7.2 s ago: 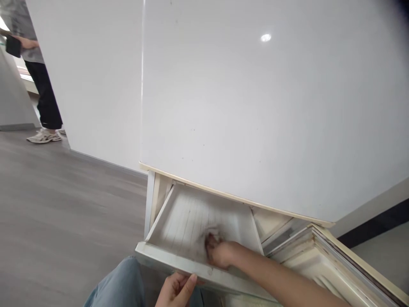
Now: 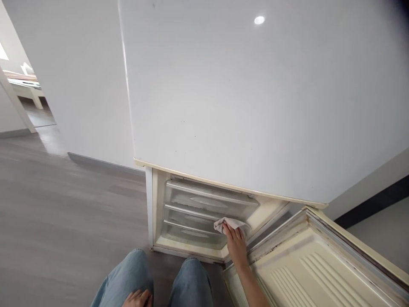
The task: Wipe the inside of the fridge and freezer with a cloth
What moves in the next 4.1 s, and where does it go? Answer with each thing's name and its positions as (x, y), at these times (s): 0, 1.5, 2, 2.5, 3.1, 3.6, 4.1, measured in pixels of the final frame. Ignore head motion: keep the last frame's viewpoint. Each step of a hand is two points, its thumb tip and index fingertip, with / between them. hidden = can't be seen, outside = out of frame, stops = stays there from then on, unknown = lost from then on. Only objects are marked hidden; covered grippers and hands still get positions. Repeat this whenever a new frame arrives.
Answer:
light gray cloth: (229, 225) hidden hidden (264, 267) (189, 243) (163, 242) (186, 228)
translucent freezer drawer: (199, 219) (199, 218) (202, 226) (199, 238) (205, 238) (204, 239) (202, 240)

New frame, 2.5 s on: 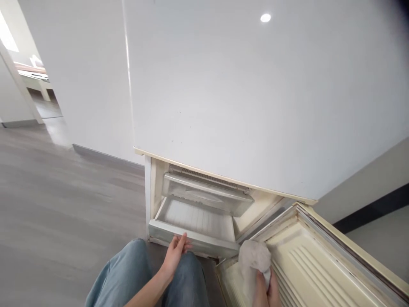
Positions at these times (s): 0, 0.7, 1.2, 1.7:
light gray cloth: (254, 259) (183, 233) (159, 230) (182, 219)
left hand: (187, 232)/(186, 240) (188, 254)/(184, 244) unknown
right hand: (256, 270)/(263, 259) (174, 241)/(177, 223) (164, 237)/(162, 225) (188, 221)/(184, 215)

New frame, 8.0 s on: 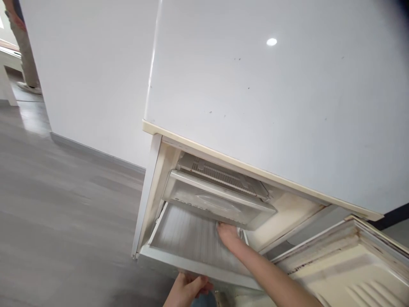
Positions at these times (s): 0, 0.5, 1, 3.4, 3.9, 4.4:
light gray cloth: hidden hidden hidden hidden (253, 249) (179, 217)
translucent freezer drawer: (199, 249) (199, 252) (197, 247) (204, 230) (206, 223) (206, 223)
left hand: (208, 272)/(211, 287) (208, 277)/(210, 293) (203, 276)/(201, 274) (211, 224)/(209, 226) (195, 303)/(201, 288) (183, 302)/(187, 299)

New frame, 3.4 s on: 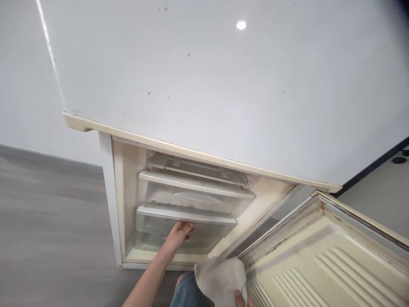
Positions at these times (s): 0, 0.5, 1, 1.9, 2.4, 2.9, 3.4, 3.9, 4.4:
light gray cloth: hidden (237, 236) (161, 219) (186, 226) (215, 235) (156, 221) (191, 238) (235, 226) (221, 243)
left hand: (194, 221)/(193, 223) (183, 304)/(189, 286) (172, 305)/(177, 300) (166, 300)/(171, 284) (161, 299)/(166, 282) (167, 298)/(172, 287) (161, 295)/(166, 280) (170, 299)/(173, 284) (178, 270)/(176, 249)

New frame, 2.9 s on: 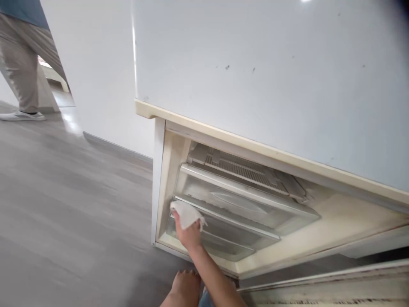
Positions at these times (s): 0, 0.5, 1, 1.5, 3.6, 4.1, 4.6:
light gray cloth: (188, 213) (219, 239) (279, 243) (256, 257) hidden hidden (177, 228)
translucent freezer drawer: (214, 244) (214, 244) (214, 244) (214, 244) (204, 259) (200, 258) (200, 259)
left hand: (196, 293)/(199, 283) (190, 288)/(194, 274) (198, 295)/(201, 281) (206, 268)/(205, 246) (194, 279)/(200, 277) (195, 271)/(197, 281) (196, 274)/(198, 284)
right hand: (179, 224)/(175, 214) (217, 248)/(213, 245) (256, 242)/(276, 236) (251, 259)/(259, 252) unknown

